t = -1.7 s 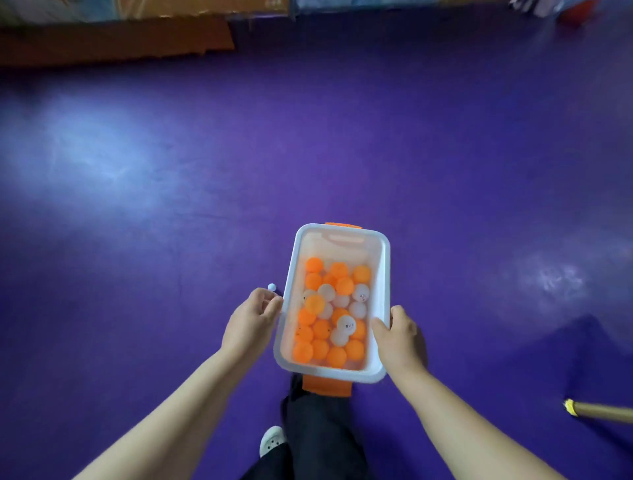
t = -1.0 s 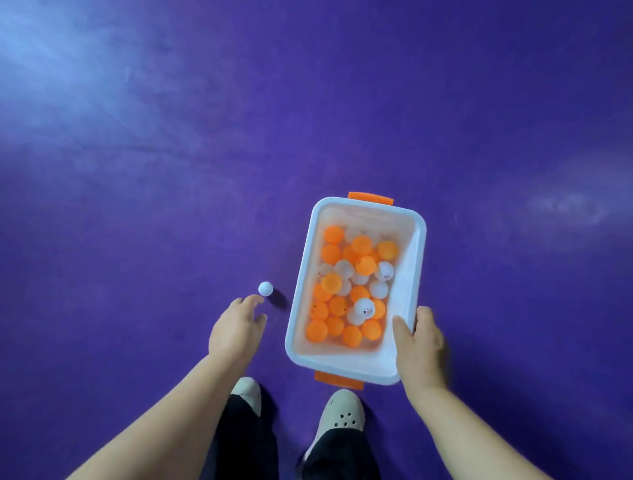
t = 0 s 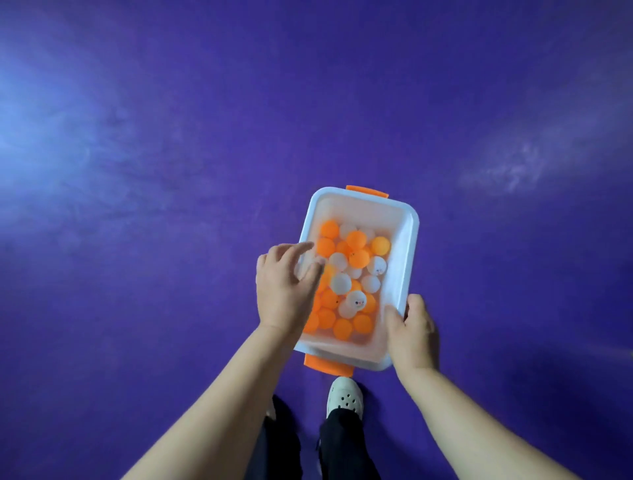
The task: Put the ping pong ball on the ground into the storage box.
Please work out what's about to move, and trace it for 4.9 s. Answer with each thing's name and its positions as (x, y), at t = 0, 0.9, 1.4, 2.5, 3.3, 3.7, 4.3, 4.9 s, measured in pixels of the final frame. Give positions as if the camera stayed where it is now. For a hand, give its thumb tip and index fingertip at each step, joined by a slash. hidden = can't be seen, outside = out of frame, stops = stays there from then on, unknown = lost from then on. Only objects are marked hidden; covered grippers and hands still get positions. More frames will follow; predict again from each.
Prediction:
translucent storage box with orange latches: (354, 278) hidden hidden hidden hidden hidden outside outside
white ping pong ball: (340, 284) hidden hidden hidden hidden hidden outside outside

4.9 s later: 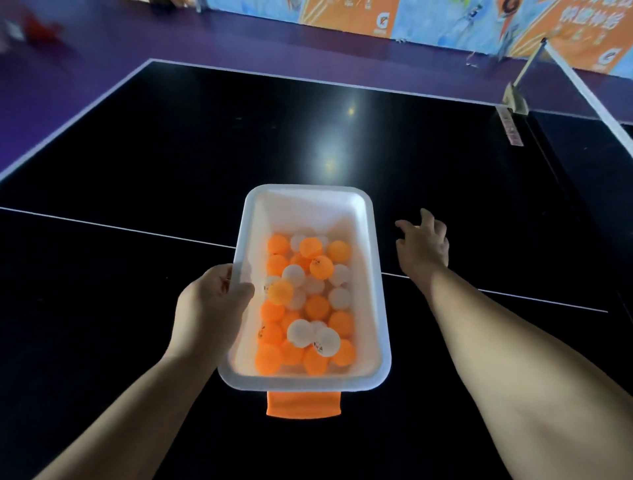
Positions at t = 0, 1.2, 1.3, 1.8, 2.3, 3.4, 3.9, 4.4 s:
translucent storage box with orange latches: (308, 287) outside hidden hidden hidden outside outside outside
white ping pong ball: (300, 333) outside hidden hidden hidden outside outside outside
orange ping pong ball: hidden (181, 440) outside hidden hidden outside outside outside
left hand: (248, 284)/(248, 286) outside unknown
right hand: (402, 240)/(399, 224) outside unknown

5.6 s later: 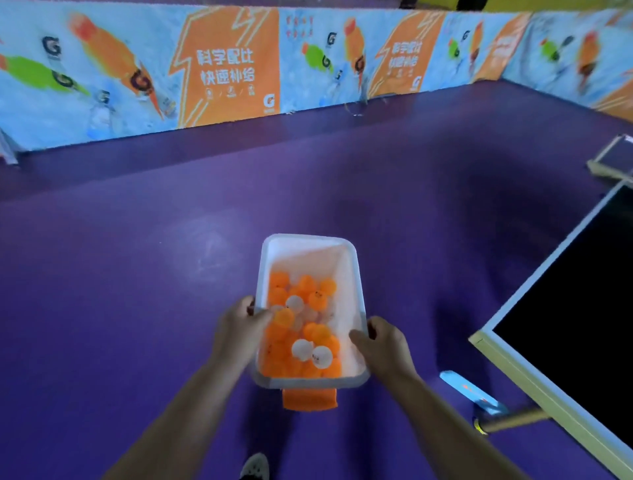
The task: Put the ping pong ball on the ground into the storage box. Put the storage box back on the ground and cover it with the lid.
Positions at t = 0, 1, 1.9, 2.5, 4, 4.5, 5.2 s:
translucent storage box with orange latches: (310, 312) (425, 173) (485, 192) (474, 272) (449, 313) (446, 307) (435, 314)
blue lid with orange handle: (473, 393) (473, 393) (473, 393) (473, 393) (470, 391) (452, 336) (445, 333)
white ping pong ball: (302, 349) (414, 185) (470, 190) (461, 266) (438, 308) (438, 307) hidden
left hand: (279, 304)/(265, 316) (409, 163)/(399, 171) (483, 178)/(484, 181) (477, 262)/(475, 260) (458, 304)/(464, 308) (458, 309)/(459, 311) (442, 305)/(442, 302)
right hand: (354, 332)/(368, 342) (444, 194)/(453, 195) (488, 207)/(488, 210) (468, 284)/(465, 283) (452, 366)/(449, 370) (437, 303)/(440, 311) (440, 328)/(444, 333)

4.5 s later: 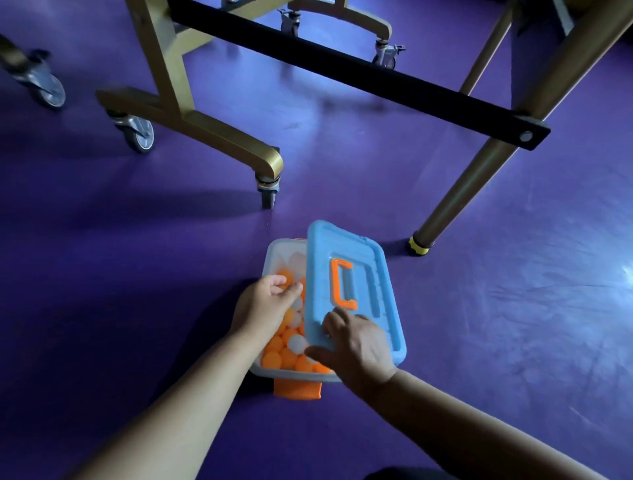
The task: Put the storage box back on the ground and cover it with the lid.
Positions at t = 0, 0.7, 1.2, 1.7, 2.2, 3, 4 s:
translucent storage box with orange latches: (291, 317) (303, 343) (308, 319) (308, 312) (309, 308) (305, 312) (304, 241)
blue lid with orange handle: (352, 292) (307, 307) (324, 297) (311, 296) (311, 297) (308, 300) (317, 212)
left hand: (299, 283)/(285, 279) (264, 329)/(248, 331) (271, 311)/(240, 282) (257, 312)/(221, 290) (244, 306)/(231, 279) (249, 316)/(242, 321) (232, 249)/(225, 229)
right hand: (304, 352)/(329, 336) (349, 324)/(352, 311) (336, 333)/(338, 338) (356, 307)/(383, 315) (364, 299)/(377, 306) (372, 296)/(373, 290) (325, 236)/(331, 239)

